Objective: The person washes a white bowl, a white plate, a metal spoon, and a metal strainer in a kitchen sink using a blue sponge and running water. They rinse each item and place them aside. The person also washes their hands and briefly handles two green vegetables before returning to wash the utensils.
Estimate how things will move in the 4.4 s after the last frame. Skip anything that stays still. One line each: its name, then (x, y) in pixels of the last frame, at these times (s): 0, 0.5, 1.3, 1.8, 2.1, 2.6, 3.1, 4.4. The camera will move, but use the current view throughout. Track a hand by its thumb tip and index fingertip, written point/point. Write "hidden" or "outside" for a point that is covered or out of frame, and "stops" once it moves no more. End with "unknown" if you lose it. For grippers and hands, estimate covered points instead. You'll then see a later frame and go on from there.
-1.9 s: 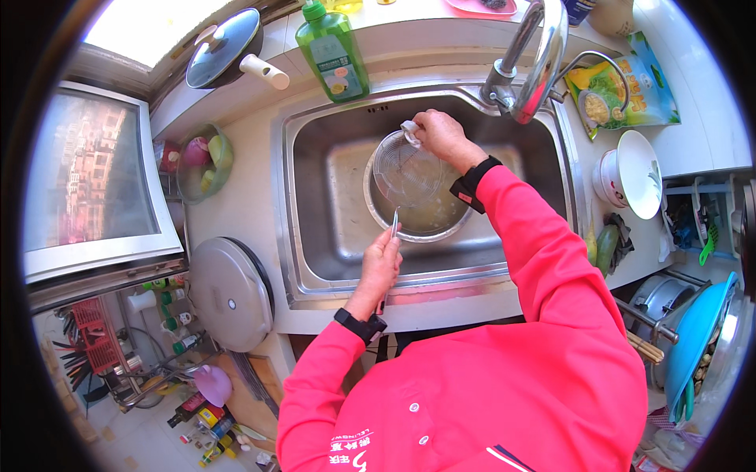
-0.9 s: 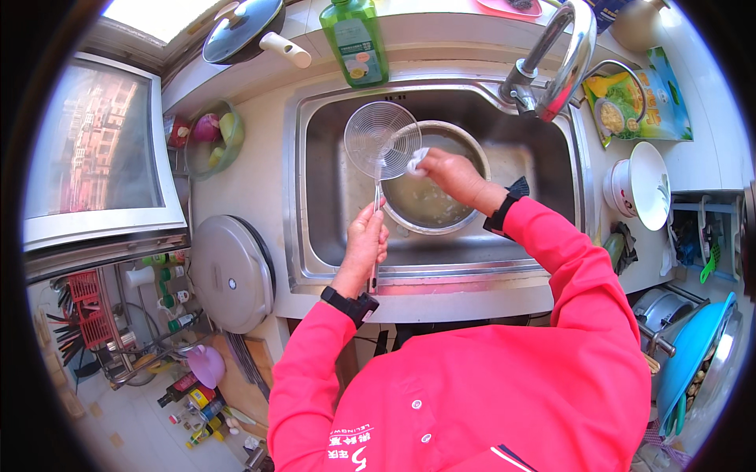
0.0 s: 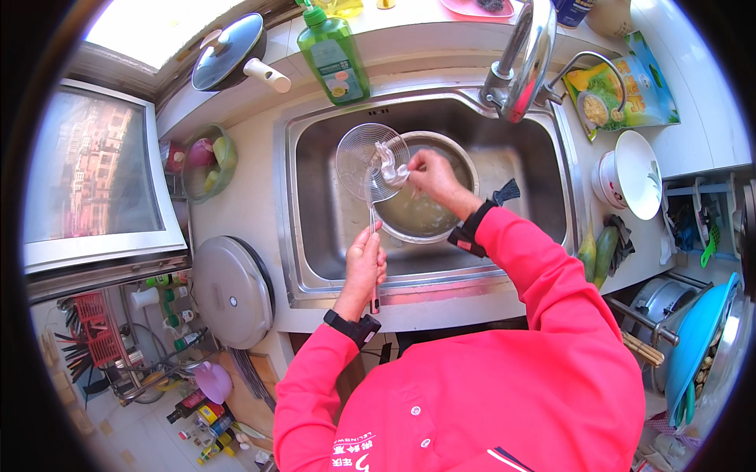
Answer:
metal wire strainer: (372, 166) (383, 177) (396, 176) (376, 169) (390, 176) (398, 182) (387, 169) (369, 166)
crumpled white tissue: (392, 165) (384, 153) (360, 162) (389, 144) (409, 161) (386, 174) (364, 187) (395, 162)
left hand: (377, 235)/(381, 224) (383, 248)/(388, 237) (391, 240)/(396, 231) (377, 236)/(381, 226) (386, 241)/(392, 231) (392, 245)/(398, 236) (390, 235)/(394, 225) (365, 231)/(373, 230)
right hand: (413, 173)/(412, 167) (395, 141)/(393, 138) (374, 181)/(366, 178) (425, 155)/(423, 151) (403, 153)/(398, 150) (394, 175)/(390, 172) (367, 183)/(369, 178) (404, 157)/(403, 153)

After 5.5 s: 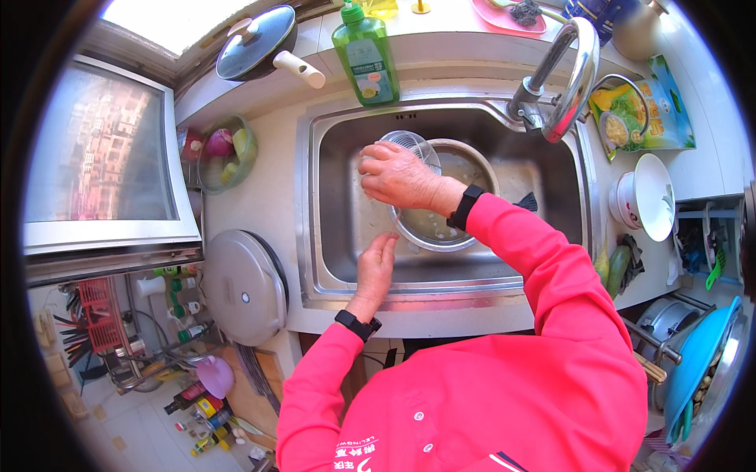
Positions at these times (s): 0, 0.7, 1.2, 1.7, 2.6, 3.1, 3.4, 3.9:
metal wire strainer: (409, 165) (401, 164) (400, 168) (408, 175) (405, 177) (420, 185) (397, 168) (398, 168)
crumpled white tissue: hidden hidden (398, 144) (393, 135) (392, 131) (386, 169) (391, 168) (394, 173)
left hand: (392, 240)/(395, 238) (393, 232)/(402, 230) (399, 228)/(409, 226) (400, 237)/(407, 234) (396, 241)/(404, 236) (400, 242)/(408, 239) (395, 231)/(405, 227) (394, 227)/(406, 222)
right hand: (371, 185)/(373, 181) (394, 217)/(378, 208) (404, 151)/(392, 138) (396, 143)/(392, 140) (395, 148)/(390, 141) (395, 166)/(387, 161) (408, 169)/(397, 154) (402, 195)/(390, 174)

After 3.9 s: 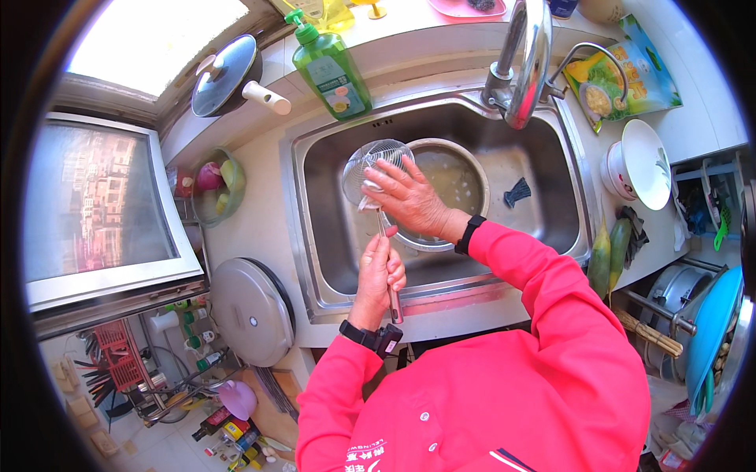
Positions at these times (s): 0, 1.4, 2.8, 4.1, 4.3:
metal wire strainer: (379, 177) (424, 187) (373, 167) (359, 158) (357, 156)
crumpled white tissue: (376, 183) (495, 170) (497, 187) (492, 196) (488, 194)
left hand: (383, 236)/(395, 228) (399, 211)/(401, 205) (396, 175)/(397, 174) (412, 183)/(416, 184) (412, 185)/(418, 186)
right hand: (387, 202)/(371, 184) (505, 166)/(496, 163) (509, 182)/(499, 179) (504, 190)/(494, 187) (500, 190)/(490, 187)

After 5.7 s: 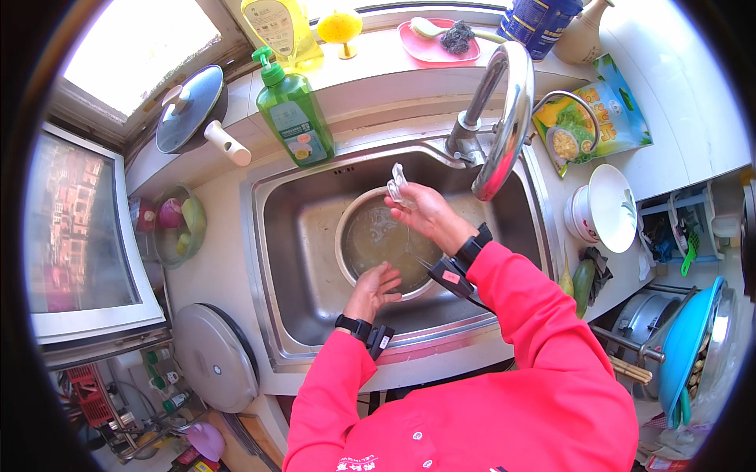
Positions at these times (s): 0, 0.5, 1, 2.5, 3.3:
crumpled white tissue: (398, 186) (394, 178) (542, 263) hidden hidden
left hand: (385, 263)/(391, 266) (375, 268)/(380, 272) (394, 259)/(391, 265) (408, 255)/(412, 259) (347, 249)/(364, 246)
right hand: (402, 188)/(393, 186) (402, 176)/(393, 175) (548, 265)/(541, 256) (513, 232)/(484, 229) (374, 224)/(368, 223)

